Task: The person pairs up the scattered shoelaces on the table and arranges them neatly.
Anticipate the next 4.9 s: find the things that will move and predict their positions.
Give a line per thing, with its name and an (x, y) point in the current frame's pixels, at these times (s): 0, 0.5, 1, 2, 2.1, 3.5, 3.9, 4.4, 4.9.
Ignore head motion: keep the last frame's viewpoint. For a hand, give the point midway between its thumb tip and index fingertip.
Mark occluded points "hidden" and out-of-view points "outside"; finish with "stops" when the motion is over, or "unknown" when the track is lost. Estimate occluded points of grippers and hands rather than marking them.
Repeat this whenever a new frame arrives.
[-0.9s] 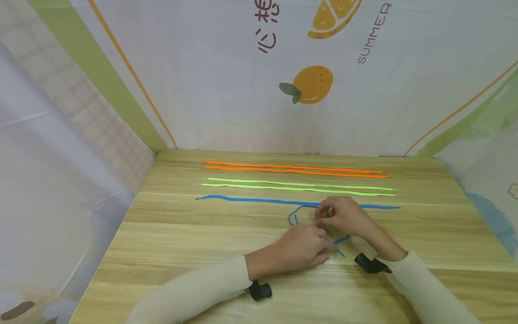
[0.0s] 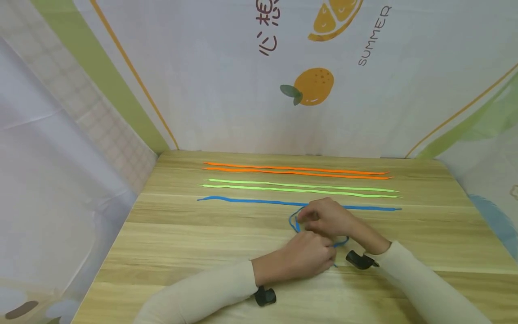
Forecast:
blue shoelace: (298, 221) (301, 225) (311, 241) (306, 213) (306, 214) (289, 235) (295, 220) (296, 209) (299, 208)
left hand: (328, 261) (319, 266) (295, 251) (245, 235) (239, 233) (173, 208) (166, 205) (165, 198) (177, 197)
right hand: (299, 224) (302, 229) (307, 231) (315, 239) (318, 239) (398, 225) (420, 224) (421, 215) (416, 217)

